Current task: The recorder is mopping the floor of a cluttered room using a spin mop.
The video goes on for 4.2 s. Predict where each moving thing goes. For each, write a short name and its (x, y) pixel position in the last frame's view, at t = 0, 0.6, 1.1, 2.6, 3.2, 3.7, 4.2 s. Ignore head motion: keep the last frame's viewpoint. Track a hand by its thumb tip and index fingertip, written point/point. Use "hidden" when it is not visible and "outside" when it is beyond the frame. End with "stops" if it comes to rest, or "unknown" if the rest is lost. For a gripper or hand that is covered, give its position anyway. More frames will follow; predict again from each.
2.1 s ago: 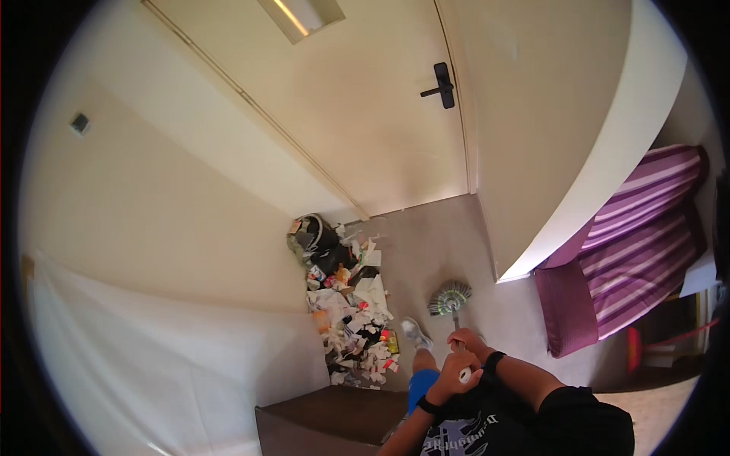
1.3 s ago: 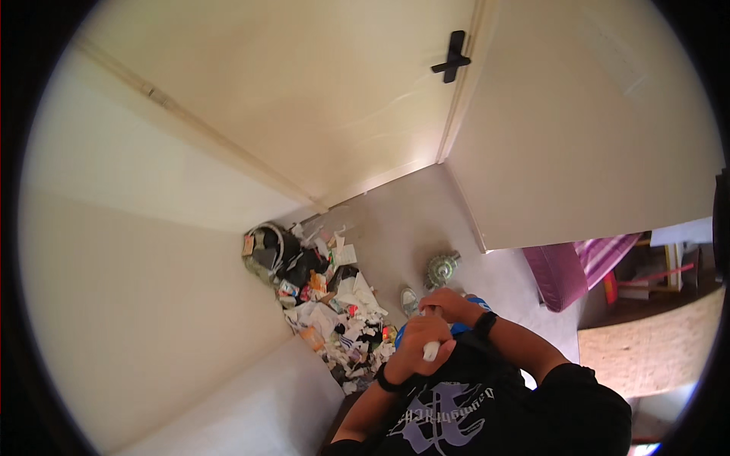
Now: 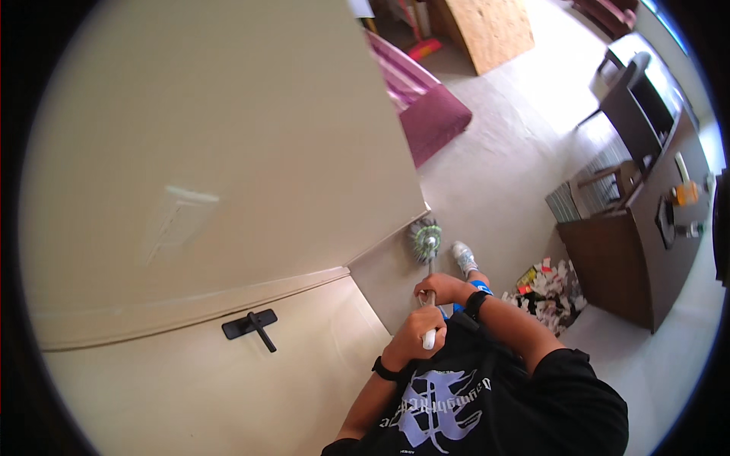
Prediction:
spin mop with green-gray head and metal handle: (430, 253) (501, 178) (524, 168) (539, 51) (574, 38) (600, 27) (596, 17)
left hand: (445, 329)/(439, 329) (523, 288)/(517, 287) (546, 223)/(543, 224) (573, 57)/(576, 39) (589, 36)/(594, 36) (603, 36)/(612, 39) (608, 19)/(611, 23)
right hand: (425, 301)/(419, 297) (471, 238)/(468, 232) (488, 219)/(487, 215) (534, 93)/(531, 89) (558, 64)/(557, 60) (579, 45)/(581, 44) (587, 37)/(588, 36)

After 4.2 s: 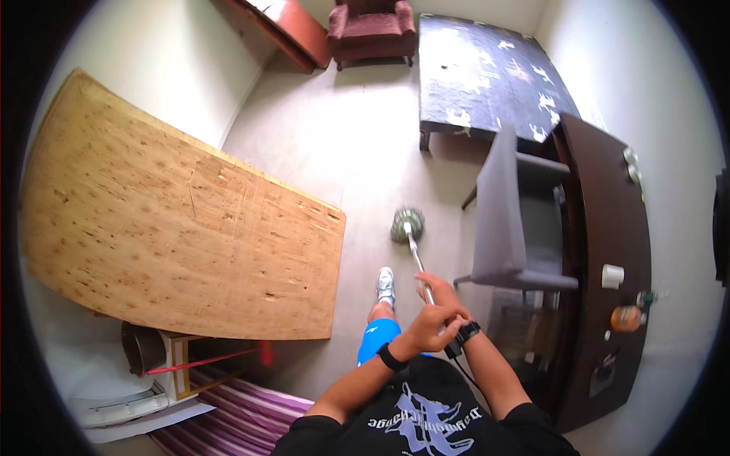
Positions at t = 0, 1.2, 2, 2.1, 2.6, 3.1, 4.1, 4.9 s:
spin mop with green-gray head and metal handle: (412, 241) (363, 58) (351, 51) (352, 52) (292, 34) (315, 48) (369, 95) (362, 199)
left hand: (456, 327)/(465, 321) (380, 57)/(384, 59) (393, 15)/(396, 18) (393, 13)/(396, 16) (337, 1)/(336, 0) (320, 10)/(314, 11) (340, 45)/(334, 47) (346, 125)/(341, 128)
right hand: (418, 291)/(417, 279) (367, 87)/(370, 87) (360, 60)/(361, 59) (361, 53)/(361, 52) (325, 39)/(320, 37) (329, 47)/(322, 51) (361, 93)/(360, 96) (378, 177)/(386, 184)

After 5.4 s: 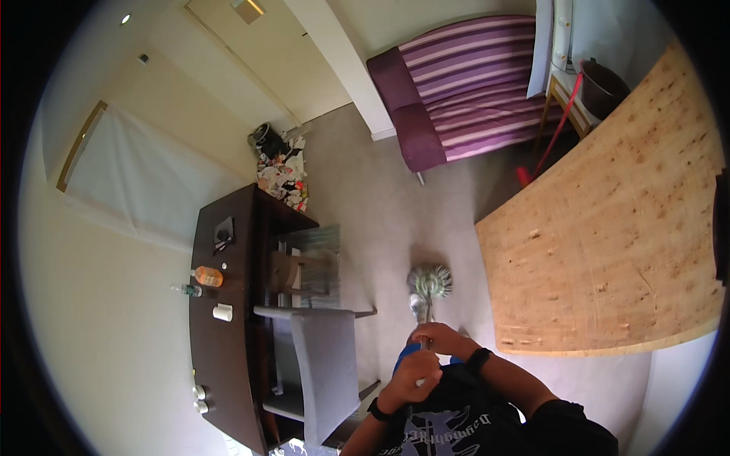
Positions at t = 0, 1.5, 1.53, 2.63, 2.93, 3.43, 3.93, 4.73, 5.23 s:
spin mop with green-gray head and metal handle: (429, 295) (334, 125) (335, 125) (292, 104) (280, 88) (286, 68) (296, 67) (298, 87) (318, 102)
left hand: (438, 372)/(432, 376) (340, 114)/(347, 119) (339, 113)/(347, 118) (290, 89)/(295, 93) (283, 82)/(285, 83) (278, 60)/(275, 62) (272, 66)/(272, 67) (269, 79)/(269, 80) (284, 89)/(285, 92)
right hand: (423, 347)/(415, 343) (348, 160)/(346, 158) (347, 159)/(345, 158) (310, 122)/(309, 123) (296, 107)/(294, 107) (292, 86)/(290, 86) (288, 89)/(288, 88) (292, 104)/(295, 102) (311, 111)/(314, 110)

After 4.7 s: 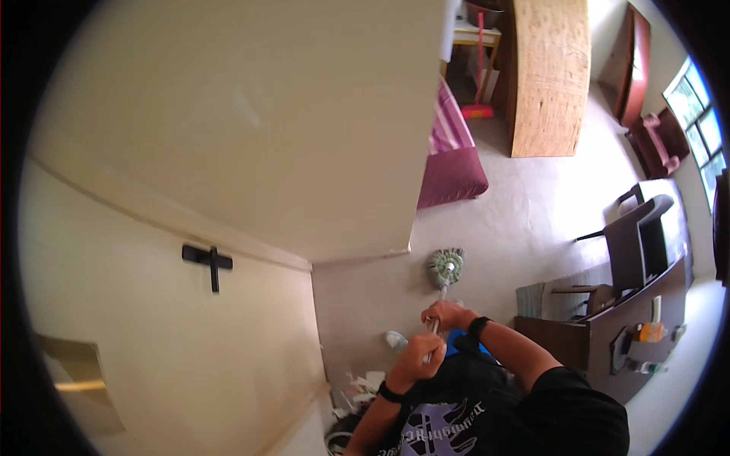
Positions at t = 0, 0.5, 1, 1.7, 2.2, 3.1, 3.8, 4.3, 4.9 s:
spin mop with green-gray head and metal handle: (446, 280) (504, 222) (560, 220) (544, 152) (597, 157) (634, 142) (645, 136) (655, 142) (667, 141)
left hand: (445, 345)/(437, 352) (502, 277)/(504, 276) (560, 223)/(564, 222) (581, 187)/(580, 188) (606, 166)/(606, 170) (645, 151)/(644, 153) (654, 137)/(654, 139) (662, 143)/(662, 145) (668, 148)/(668, 149)
right hand: (432, 326)/(427, 321) (466, 273)/(464, 268) (515, 243)/(516, 238) (543, 182)/(542, 181) (571, 175)/(570, 172) (619, 161)/(619, 158) (629, 152)/(628, 150) (645, 145)/(643, 142) (655, 143)/(655, 145)

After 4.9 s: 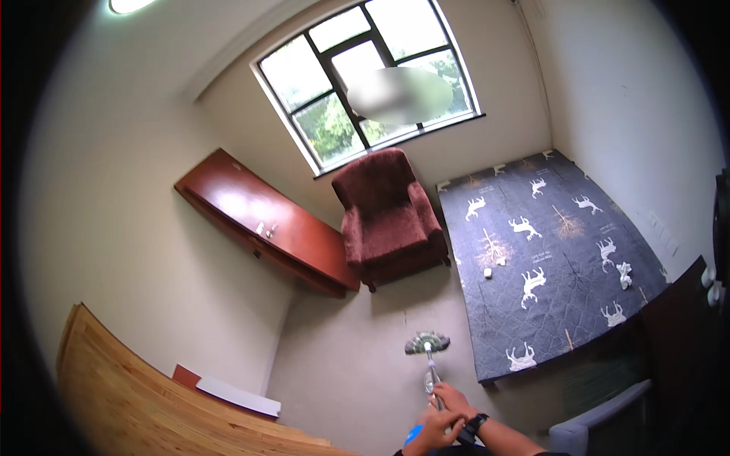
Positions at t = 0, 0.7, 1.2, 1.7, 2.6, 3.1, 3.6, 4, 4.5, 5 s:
spin mop with green-gray head and metal handle: (429, 356) (387, 325) (333, 276) (324, 286) (284, 314) (279, 334) (296, 361) (284, 370) (296, 407) (354, 441)
left hand: (461, 422)/(463, 419) (392, 324)/(396, 323) (356, 288)/(359, 287) (337, 256)/(340, 258) (285, 262)/(288, 264) (257, 285)/(259, 287) (253, 320)/(254, 322) (248, 338)/(248, 339) (256, 359)/(249, 366) (303, 391)/(301, 391)
right hand: (430, 400)/(432, 395) (406, 346)/(402, 343) (359, 303)/(359, 301) (348, 294)/(348, 294) (303, 299)/(301, 301) (285, 318)/(283, 320) (290, 343)/(289, 346) (291, 359)/(291, 360) (305, 386)/(304, 389) (350, 411)/(352, 413)

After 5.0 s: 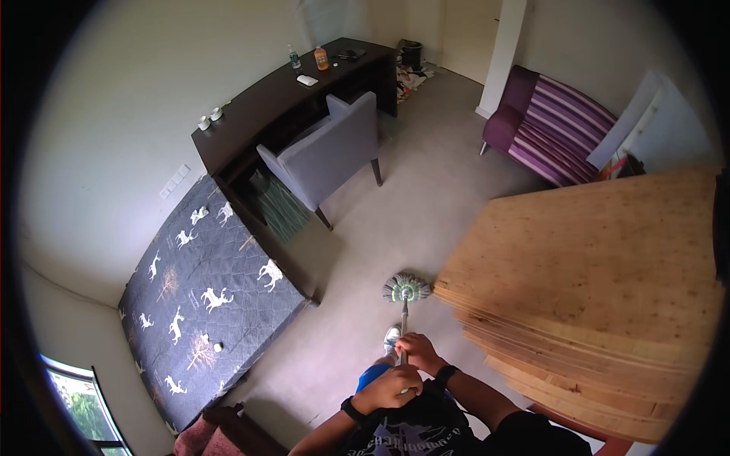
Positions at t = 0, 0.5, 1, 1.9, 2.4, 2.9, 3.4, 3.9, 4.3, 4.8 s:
spin mop with green-gray head and metal handle: (405, 302) (401, 218) (431, 149) (431, 83) (457, 67) (473, 63) (480, 55) (493, 55) (490, 51) (451, 37)
left hand: (414, 392)/(417, 393) (411, 294)/(421, 292) (426, 206)/(422, 205) (430, 92)/(430, 93) (449, 68)/(452, 69) (459, 61)/(460, 62) (462, 45)/(463, 46) (477, 30)/(476, 32) (483, 27)/(480, 29) (462, 21)/(459, 22)
right hand: (398, 350)/(398, 347) (397, 274)/(394, 266) (417, 206)/(413, 200) (422, 114)/(423, 114) (444, 88)/(445, 88) (458, 78)/(460, 80) (463, 64)/(465, 65) (471, 57)/(473, 58) (482, 54)/(481, 55) (460, 47)/(458, 48)

